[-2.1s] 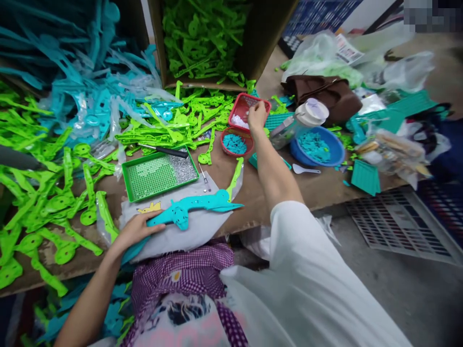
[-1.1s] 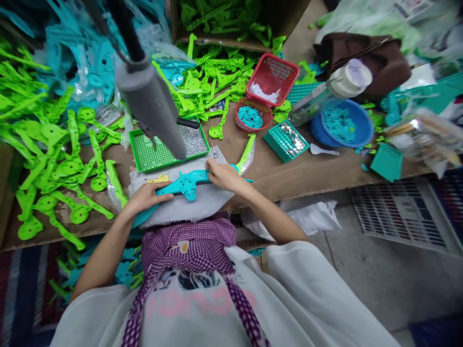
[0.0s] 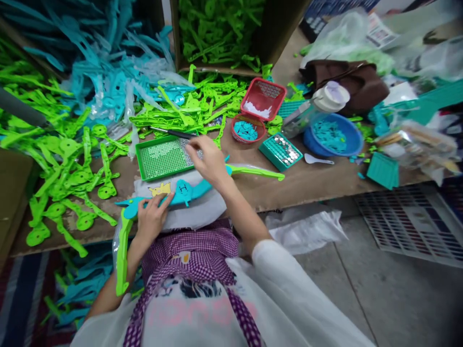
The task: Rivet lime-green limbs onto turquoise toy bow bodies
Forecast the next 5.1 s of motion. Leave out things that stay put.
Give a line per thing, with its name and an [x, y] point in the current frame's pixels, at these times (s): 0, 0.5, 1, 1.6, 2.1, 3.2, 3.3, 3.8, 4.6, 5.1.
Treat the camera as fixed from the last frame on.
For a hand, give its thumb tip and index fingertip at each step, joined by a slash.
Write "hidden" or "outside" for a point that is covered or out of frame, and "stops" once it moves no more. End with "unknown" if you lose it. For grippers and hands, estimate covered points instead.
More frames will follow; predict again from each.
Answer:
turquoise toy bow with lime-green limbs: [183, 192] [181, 189] [175, 198] [165, 203] [168, 207] [183, 192] [184, 192] [181, 184] [191, 188] [185, 194]
small black-handled hammer: [176, 134] [158, 130] [172, 149] [170, 152] [177, 149] stops
left hand: [167, 206]/[173, 194] [170, 205]/[171, 194] [122, 216]/[121, 211] [173, 237]/[177, 234] [123, 232]/[127, 237] [104, 246]/[111, 246] [106, 244]/[115, 246] [78, 241]/[99, 249] [124, 220]/[123, 215] [127, 217]/[128, 214]
right hand: [192, 147]/[189, 145] [169, 138]/[168, 143] [188, 167]/[187, 166] [181, 167]/[180, 156] [172, 213]/[166, 196] [137, 211]/[129, 229] [139, 208]/[129, 228] [138, 221]/[134, 212] [142, 218]/[135, 212] [177, 191]/[174, 189]

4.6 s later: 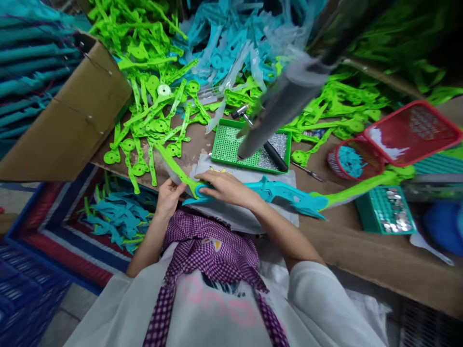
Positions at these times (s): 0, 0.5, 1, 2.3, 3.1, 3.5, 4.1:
turquoise toy bow with lime-green limbs: [265, 190] [256, 193] [276, 196] [293, 209] [298, 209] [271, 194] [267, 193]
grey electric screwdriver: [282, 104] [282, 104] [282, 104] [282, 104] [282, 104] [282, 104] [296, 80]
left hand: [186, 183]/[181, 177] [188, 182]/[184, 177] [196, 181]/[190, 173] [202, 191]/[197, 179] [205, 186]/[198, 181] [202, 173]/[196, 171] [200, 177]/[196, 172]
right hand: [200, 191]/[194, 180] [254, 187]/[247, 181] unknown

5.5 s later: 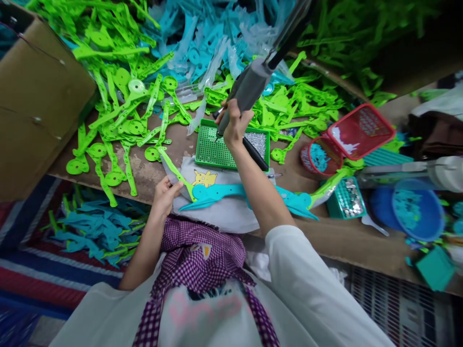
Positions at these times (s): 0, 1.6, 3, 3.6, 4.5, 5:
turquoise toy bow with lime-green limbs: [250, 194] [253, 196] [236, 184] [247, 195] [240, 195] [239, 197]
small black-handled hammer: [247, 146] [247, 146] [247, 146] [253, 135] [329, 211] [289, 225]
grey electric screwdriver: [244, 96] [178, 158] [218, 109] stops
right hand: [229, 96]/[219, 108] [154, 178]/[167, 171] [258, 196]/[258, 186] [281, 180]/[274, 174] [313, 222]/[310, 217] [290, 236]/[284, 230]

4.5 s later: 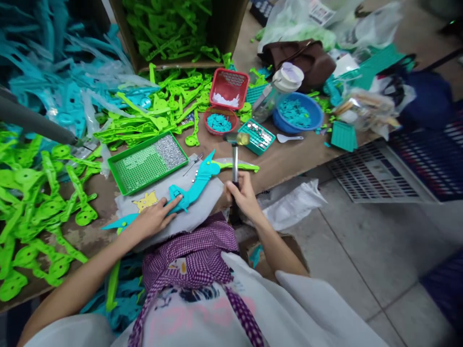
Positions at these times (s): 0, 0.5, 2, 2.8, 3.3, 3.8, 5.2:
turquoise toy bow with lime-green limbs: [179, 198] [180, 199] [180, 199] [182, 196] [188, 187] [189, 187] [178, 194]
small black-handled hammer: [235, 164] [232, 189] [249, 179] [257, 176] [189, 209] [167, 208] [122, 147]
left hand: [175, 214]/[180, 197] [176, 215]/[181, 197] [175, 214]/[181, 196] [178, 209]/[184, 192] [118, 252]/[108, 251] [126, 261]/[134, 264] [89, 286]/[84, 283]
right hand: [228, 181]/[229, 177] [235, 198]/[233, 196] [256, 184]/[254, 191] [257, 183]/[254, 193] [193, 219]/[199, 226] [167, 225]/[175, 221] [116, 164]/[120, 151]

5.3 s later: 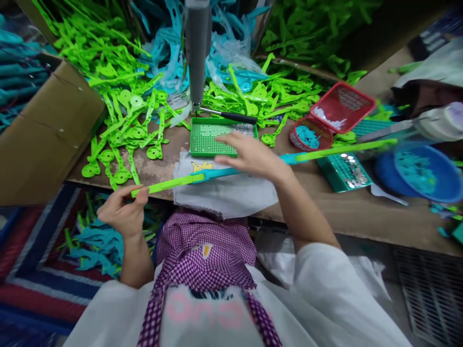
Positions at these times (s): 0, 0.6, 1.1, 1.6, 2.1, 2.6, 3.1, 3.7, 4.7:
turquoise toy bow with lime-green limbs: [246, 168] [251, 160] [243, 171] [245, 180] [250, 185] [228, 187] [233, 183] [247, 181] [235, 180]
left hand: [144, 185]/[140, 184] [133, 159]/[133, 166] [179, 190]/[168, 180] [187, 193]/[179, 185] [186, 199]/[178, 185] [179, 181]/[171, 171] [172, 171]/[161, 171] [171, 183]/[166, 183] [145, 158]/[158, 151]
right hand: [214, 154]/[213, 136] [219, 171]/[219, 164] [206, 184]/[206, 173] [209, 188]/[213, 180] [318, 195]/[344, 177] [353, 182]/[373, 171] [374, 187]/[392, 186] [188, 203]/[183, 182] [180, 186]/[185, 186]

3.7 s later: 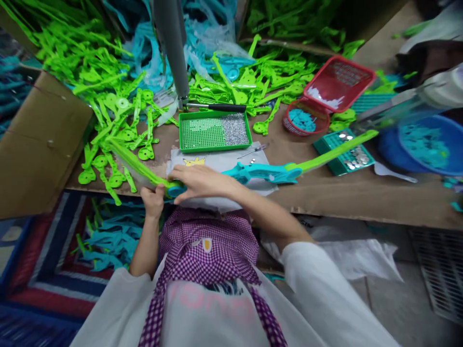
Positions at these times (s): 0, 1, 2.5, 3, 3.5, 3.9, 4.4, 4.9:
turquoise toy bow with lime-green limbs: [237, 174] [221, 176] [228, 188] [233, 186] [241, 178] [229, 175] [236, 172] [244, 164]
left hand: [160, 183]/[158, 184] [126, 162]/[141, 154] [172, 219]/[183, 204] [184, 214]/[193, 208] [202, 201]/[193, 191] [197, 189]/[187, 154] [153, 160]/[155, 157] [163, 164]/[161, 160]
right hand: [177, 202]/[172, 182] [166, 186]/[173, 185] [198, 207]/[205, 192] [199, 206]/[211, 190] [203, 198]/[209, 191] [193, 196]/[195, 187] [200, 208]/[203, 209] [202, 185]/[200, 191]

